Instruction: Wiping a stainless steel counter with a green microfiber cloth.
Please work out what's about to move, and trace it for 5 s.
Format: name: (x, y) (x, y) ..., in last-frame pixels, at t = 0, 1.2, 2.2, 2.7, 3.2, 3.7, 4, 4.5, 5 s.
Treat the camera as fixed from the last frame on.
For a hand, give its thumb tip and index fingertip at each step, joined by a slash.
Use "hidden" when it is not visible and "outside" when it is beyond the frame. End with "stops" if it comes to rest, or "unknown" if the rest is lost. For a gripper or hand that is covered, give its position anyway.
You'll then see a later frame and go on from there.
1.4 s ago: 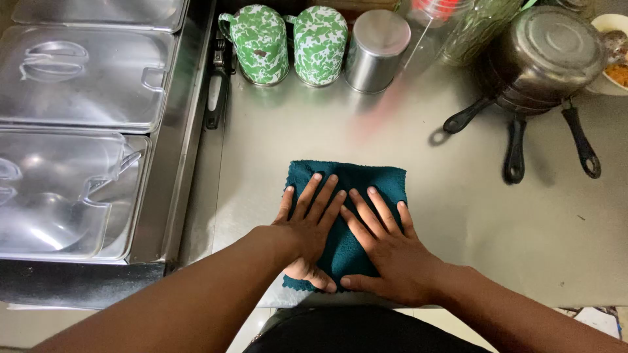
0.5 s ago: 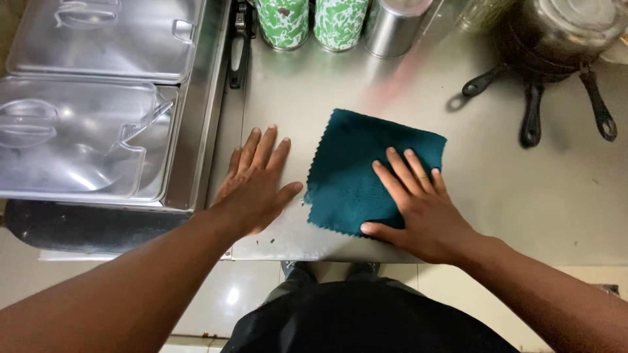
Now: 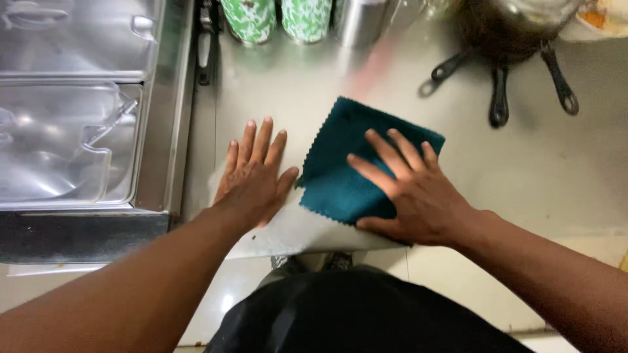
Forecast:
dark green microfiber cloth: (369, 169) (389, 136) (393, 112) (408, 109) (405, 110) (415, 105) (391, 129) (397, 110) (400, 99)
left hand: (294, 169)/(281, 131) (301, 156)/(287, 117) (301, 133)/(293, 90) (302, 130)/(294, 87) (303, 129)/(295, 86) (302, 128)/(294, 84) (301, 129)/(294, 86) (301, 130)/(294, 86) (301, 133)/(293, 92)
right hand: (362, 228)/(350, 158) (363, 178)/(368, 127) (364, 154)/(368, 98) (380, 150)/(383, 96) (377, 148)/(378, 96) (387, 141)/(391, 88) (375, 174)/(361, 120) (368, 149)/(366, 94) (376, 139)/(374, 89)

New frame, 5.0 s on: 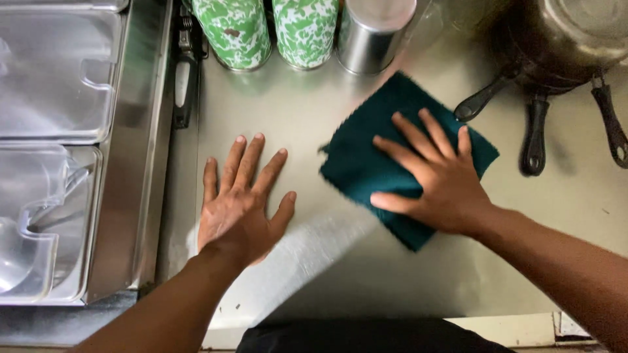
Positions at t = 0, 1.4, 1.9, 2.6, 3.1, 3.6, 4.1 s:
dark green microfiber cloth: (408, 161) (391, 208) (397, 222) (407, 213) (445, 207) (433, 239) (402, 248)
left hand: (291, 198)/(284, 147) (286, 202)/(280, 152) (279, 214)/(278, 154) (291, 228)/(275, 158) (295, 226)/(276, 158) stops
right hand: (378, 205)/(379, 145) (350, 248)/(361, 179) (364, 260)/(369, 193) (359, 247)/(377, 175) (402, 234)/(420, 170) (413, 282)/(399, 216) (382, 293)/(365, 227)

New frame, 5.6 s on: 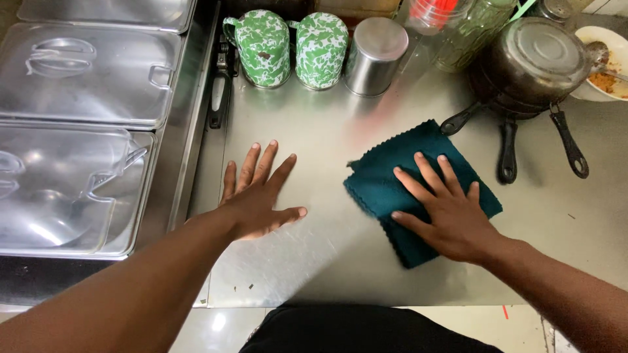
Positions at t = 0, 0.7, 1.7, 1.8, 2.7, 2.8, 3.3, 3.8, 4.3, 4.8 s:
dark green microfiber cloth: (423, 193) (421, 189) (420, 192) (433, 180) (406, 207) (407, 208) (400, 205) (403, 198) (391, 205) (394, 199)
left hand: (307, 216)/(290, 158) (307, 216)/(292, 157) (306, 215)/(292, 157) (306, 215)/(292, 156) (308, 215)/(292, 157) (308, 215)/(292, 158) (278, 172)/(272, 172) (287, 185)/(268, 203) (286, 165)/(271, 205) (284, 169)/(281, 207)
right hand: (397, 221)/(395, 172) (391, 212)/(396, 166) (405, 222)/(391, 175) (410, 205)/(407, 160) (381, 239)/(373, 189) (387, 241)/(375, 190) (376, 237)/(367, 189) (384, 232)/(373, 181) (365, 238)/(359, 187) (374, 232)/(364, 182)

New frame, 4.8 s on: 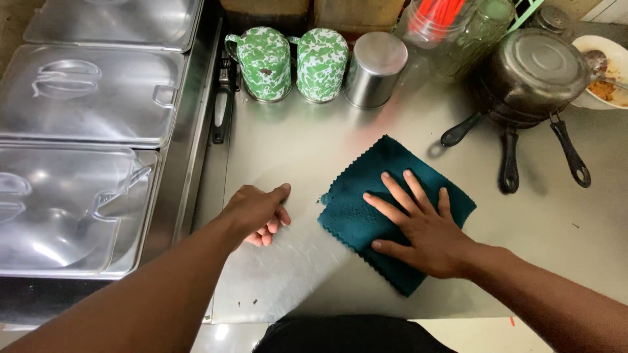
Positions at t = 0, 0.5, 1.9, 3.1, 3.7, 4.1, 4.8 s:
dark green microfiber cloth: (396, 214) (410, 207) (411, 194) (424, 185) (418, 191) (396, 217) (405, 215)
left hand: (286, 186)/(283, 223) (288, 186)/(285, 180) (307, 264)/(302, 167) stops
right hand: (376, 248)/(365, 197) (383, 238)/(379, 186) (386, 241)/(378, 174) (393, 221)/(397, 167) (393, 233)/(388, 181) (380, 265)/(370, 213) (390, 261)/(376, 209)

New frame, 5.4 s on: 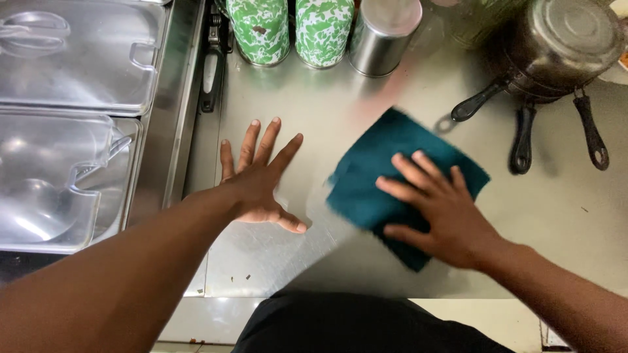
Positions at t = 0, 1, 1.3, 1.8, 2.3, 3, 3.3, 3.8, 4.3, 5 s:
dark green microfiber cloth: (407, 188) (397, 197) (410, 184) (386, 210) (405, 185) (415, 176) (410, 190) (386, 213) (406, 189) (401, 183)
right hand: (391, 235)/(379, 181) (371, 243)/(368, 190) (395, 229)/(384, 181) (374, 259)/(354, 212) (378, 228)/(374, 173) (387, 219)/(385, 163) (408, 235)/(385, 186) (384, 268)/(360, 218) (386, 239)/(381, 183) (375, 229)/(374, 174)

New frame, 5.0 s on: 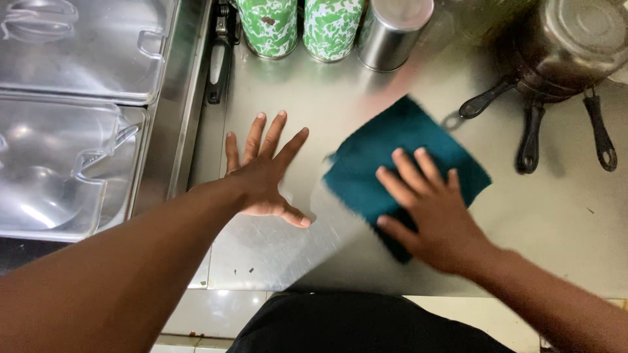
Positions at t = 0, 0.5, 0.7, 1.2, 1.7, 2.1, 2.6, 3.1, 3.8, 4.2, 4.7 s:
dark green microfiber cloth: (406, 178) (424, 156) (414, 167) (434, 155) (376, 210) (428, 151) (395, 190) (387, 201) (398, 192) (442, 165) (396, 205)
right hand: (379, 224)/(379, 169) (394, 195)/(402, 144) (382, 209)/(392, 160) (409, 197)/(409, 145) (365, 270)/(349, 216) (397, 194)/(405, 142) (396, 243)/(372, 193) (372, 262)/(361, 205) (379, 247)/(370, 195) (412, 208)/(416, 156) (379, 259)/(372, 204)

